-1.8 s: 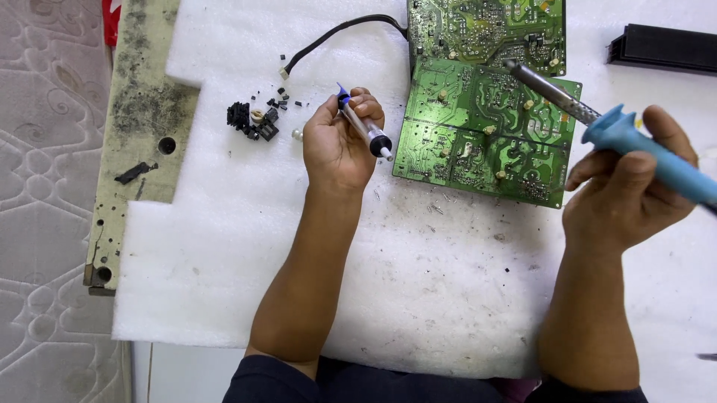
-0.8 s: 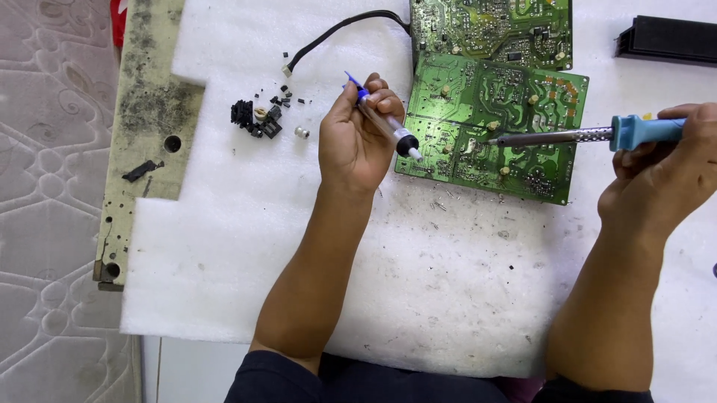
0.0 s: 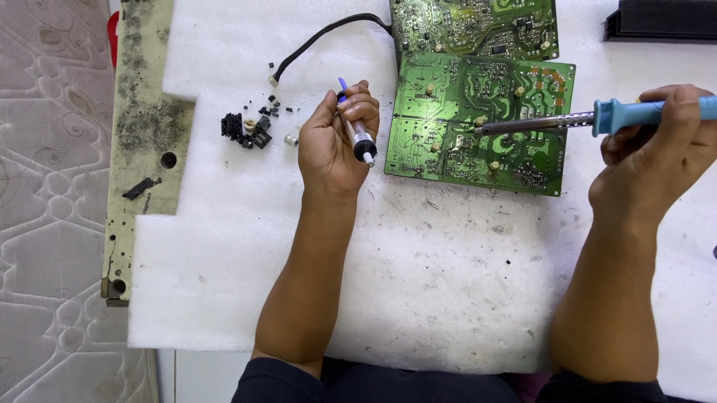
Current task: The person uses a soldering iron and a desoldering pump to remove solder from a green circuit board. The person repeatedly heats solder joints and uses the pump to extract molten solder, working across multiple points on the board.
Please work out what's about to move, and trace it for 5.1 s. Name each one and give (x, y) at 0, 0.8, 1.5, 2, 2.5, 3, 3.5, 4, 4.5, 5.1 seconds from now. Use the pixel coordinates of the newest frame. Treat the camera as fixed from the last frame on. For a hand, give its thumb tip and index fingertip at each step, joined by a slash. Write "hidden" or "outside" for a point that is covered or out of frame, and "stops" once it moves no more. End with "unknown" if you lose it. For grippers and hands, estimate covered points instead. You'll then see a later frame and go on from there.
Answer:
blue and silver desoldering pump: (354, 124) (368, 95) (355, 81) (361, 99) (369, 101) (371, 101) (372, 101) (373, 103) (378, 106) (383, 108)
soldering iron with light blue handle: (607, 118) (607, 115) (589, 123) (571, 126) (565, 127) (564, 128) (564, 127) (564, 130) (560, 135) (560, 140)
left hand: (336, 92)/(357, 84) (360, 71)/(368, 40) (357, 70)/(342, 34) (361, 90)/(357, 52) (376, 93)/(370, 57) (381, 97)/(371, 58) (384, 97)/(373, 58) (389, 104)/(374, 61) (387, 109)/(385, 66) (395, 111)/(387, 71)
right hand: (684, 93)/(648, 110) (681, 94)/(651, 108) (656, 96)/(630, 114) (628, 97)/(603, 113) (620, 96)/(599, 113) (618, 98)/(596, 114) (619, 97)/(596, 113) (608, 99)/(596, 118) (598, 107)/(591, 122) (593, 111)/(595, 129)

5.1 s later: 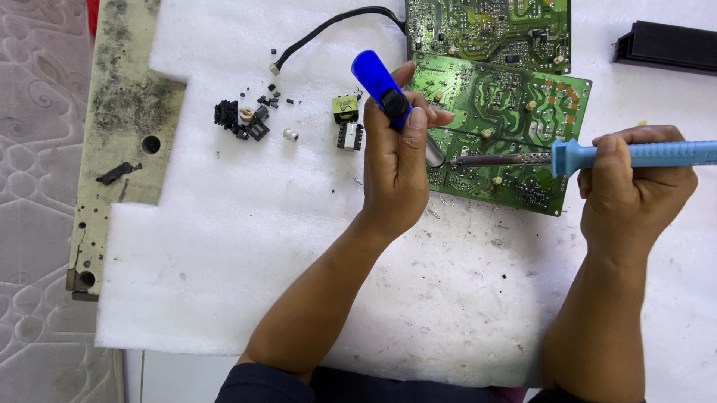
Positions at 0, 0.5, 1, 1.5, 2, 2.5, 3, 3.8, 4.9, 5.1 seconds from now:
blue and silver desoldering pump: (401, 112) (404, 113) (401, 113) (396, 110) (397, 110) (399, 113) (400, 113) (402, 113) (330, 115) (329, 114)
left hand: (415, 116)/(409, 72) (422, 118)/(412, 73) (420, 118)/(408, 73) (416, 113)/(405, 78) (419, 115)/(408, 77) (421, 115)/(408, 79) (423, 117)/(410, 80) (426, 119)/(413, 81) (309, 86)/(320, 50) (310, 88)/(308, 54)
right hand: (609, 132)/(609, 150) (606, 141)/(613, 148) (611, 125)/(610, 140) (608, 127)/(608, 141) (612, 125)/(608, 140) (608, 129)/(606, 141) (604, 133)/(608, 144) (606, 128)/(613, 146) (625, 126)/(626, 142) (624, 126)/(624, 142)

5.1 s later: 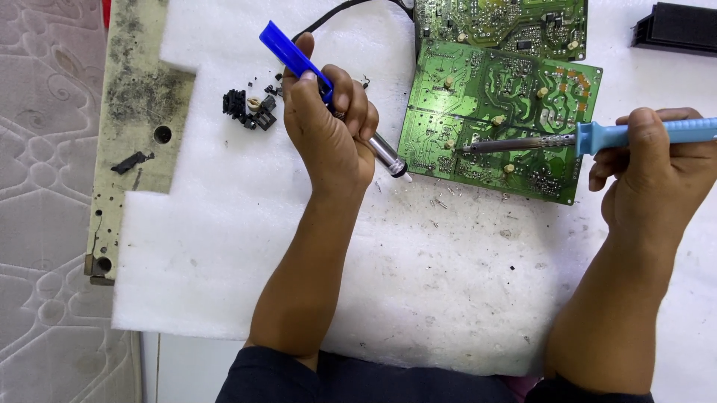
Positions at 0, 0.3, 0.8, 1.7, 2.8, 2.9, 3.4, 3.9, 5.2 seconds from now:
blue and silver desoldering pump: (335, 102) (346, 99) (378, 85) (407, 112) (416, 116) (416, 116) (410, 114) (411, 114) (460, 121)
soldering iron with light blue handle: (589, 138) (589, 138) (587, 142) (579, 152) (582, 142) (582, 143) (584, 139) (583, 145) (634, 127)
left hand: (315, 75)/(314, 40) (325, 71)/(337, 50) (399, 84)/(384, 49) (434, 119)/(413, 73) (442, 124)/(424, 79) (442, 123)/(426, 80) (436, 123)/(419, 78) (438, 123)/(422, 77) (479, 140)/(471, 96)
right hand: (641, 112)/(640, 129) (641, 112)/(640, 129) (630, 115)/(647, 136) (620, 129)/(637, 144) (614, 121)/(629, 131) (616, 123)/(631, 132) (619, 108)/(638, 131) (619, 124)/(638, 136) (688, 114)/(664, 130)

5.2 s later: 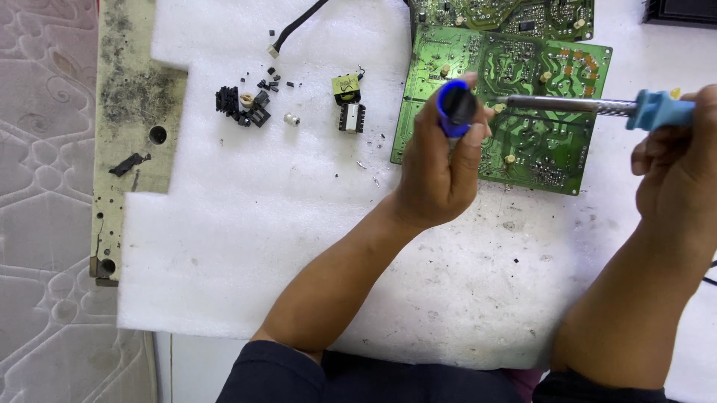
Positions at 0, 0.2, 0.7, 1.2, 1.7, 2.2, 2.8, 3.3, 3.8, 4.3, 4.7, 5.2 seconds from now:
blue and silver desoldering pump: (457, 112) (414, 96) (329, 99) (327, 92) (365, 90) (358, 95) (373, 105) (351, 102) (354, 58) (331, 59) (332, 76) (353, 71)
soldering iron with light blue handle: (646, 110) (640, 111) (598, 122) (601, 120) (610, 116) (533, 114) (524, 112) (541, 106) (560, 95) (561, 89) (543, 100) (683, 91)
left hand: (478, 131)/(469, 84) (443, 114)/(439, 73) (306, 69)/(336, 40) (294, 65)/(317, 39) (343, 60)/(352, 47) (338, 78)/(320, 51) (361, 90)/(337, 58) (363, 92)/(315, 34) (364, 47)/(348, 15) (335, 45)/(312, 3) (331, 60)/(304, 21) (367, 68)/(348, 31)
right hand: (706, 94)/(679, 112) (705, 89)/(673, 107) (646, 91)/(650, 111) (653, 91)/(656, 109) (676, 86)/(659, 106) (487, 163)/(521, 149) (480, 155)/(510, 150) (496, 145)/(529, 144) (548, 130)/(557, 129) (547, 131)/(556, 114) (537, 139)/(547, 122) outside/(684, 144)

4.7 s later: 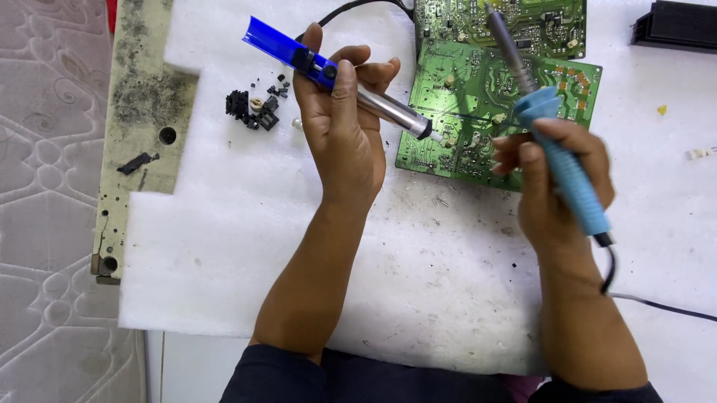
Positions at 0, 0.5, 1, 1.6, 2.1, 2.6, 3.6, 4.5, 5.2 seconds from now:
blue and silver desoldering pump: (342, 83) (361, 79) (377, 87) (387, 91) (391, 94) (396, 97) (402, 100) (394, 107) (330, 105)
soldering iron with light blue handle: (539, 111) (666, 108) (593, 131) (587, 130) (586, 133) (584, 136) (582, 140) (610, 128) (590, 132)
left hand: (342, 67)/(318, 32) (375, 76)/(358, 42) (389, 86)/(390, 56) (402, 92)/(403, 63) (408, 97)/(406, 66) (415, 101)/(414, 69) (425, 108)/(418, 72) (413, 123)/(432, 109) (315, 87)/(327, 56)
right hand: (533, 147)/(542, 131) (716, 127)/(668, 157) (666, 101)/(625, 125) (655, 101)/(619, 124) (654, 107)/(622, 124) (640, 111)/(622, 123) (629, 124)/(621, 125) (655, 111)/(644, 121) (647, 111)/(620, 122)

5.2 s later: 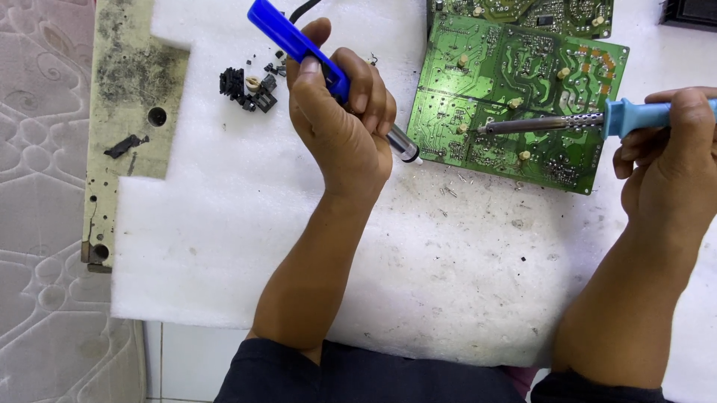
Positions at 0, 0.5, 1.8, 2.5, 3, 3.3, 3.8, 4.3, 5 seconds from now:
blue and silver desoldering pump: (336, 84) (350, 65) (377, 55) (403, 53) (432, 55) (491, 64) (385, 56) (383, 49) (441, 53)
soldering iron with light blue handle: (617, 119) (628, 115) (611, 125) (603, 131) (612, 124) (662, 113) (631, 120) (619, 119) (612, 123)
left hand: (320, 63)/(334, 27) (357, 44)/(345, 20) (386, 48)/(365, 6) (425, 58)/(408, 11) (456, 62)/(444, 12) (513, 85)/(513, 27) (290, 45)/(414, 65) (374, 24)/(387, 10) (460, 57)/(470, 13)
right hand: (685, 96)/(652, 108) (694, 94)/(663, 100) (684, 102)/(647, 118) (667, 117)/(641, 122) (682, 97)/(650, 114) outside/(697, 107) (709, 96)/(667, 111) (695, 94)/(652, 111) (685, 96)/(647, 112)

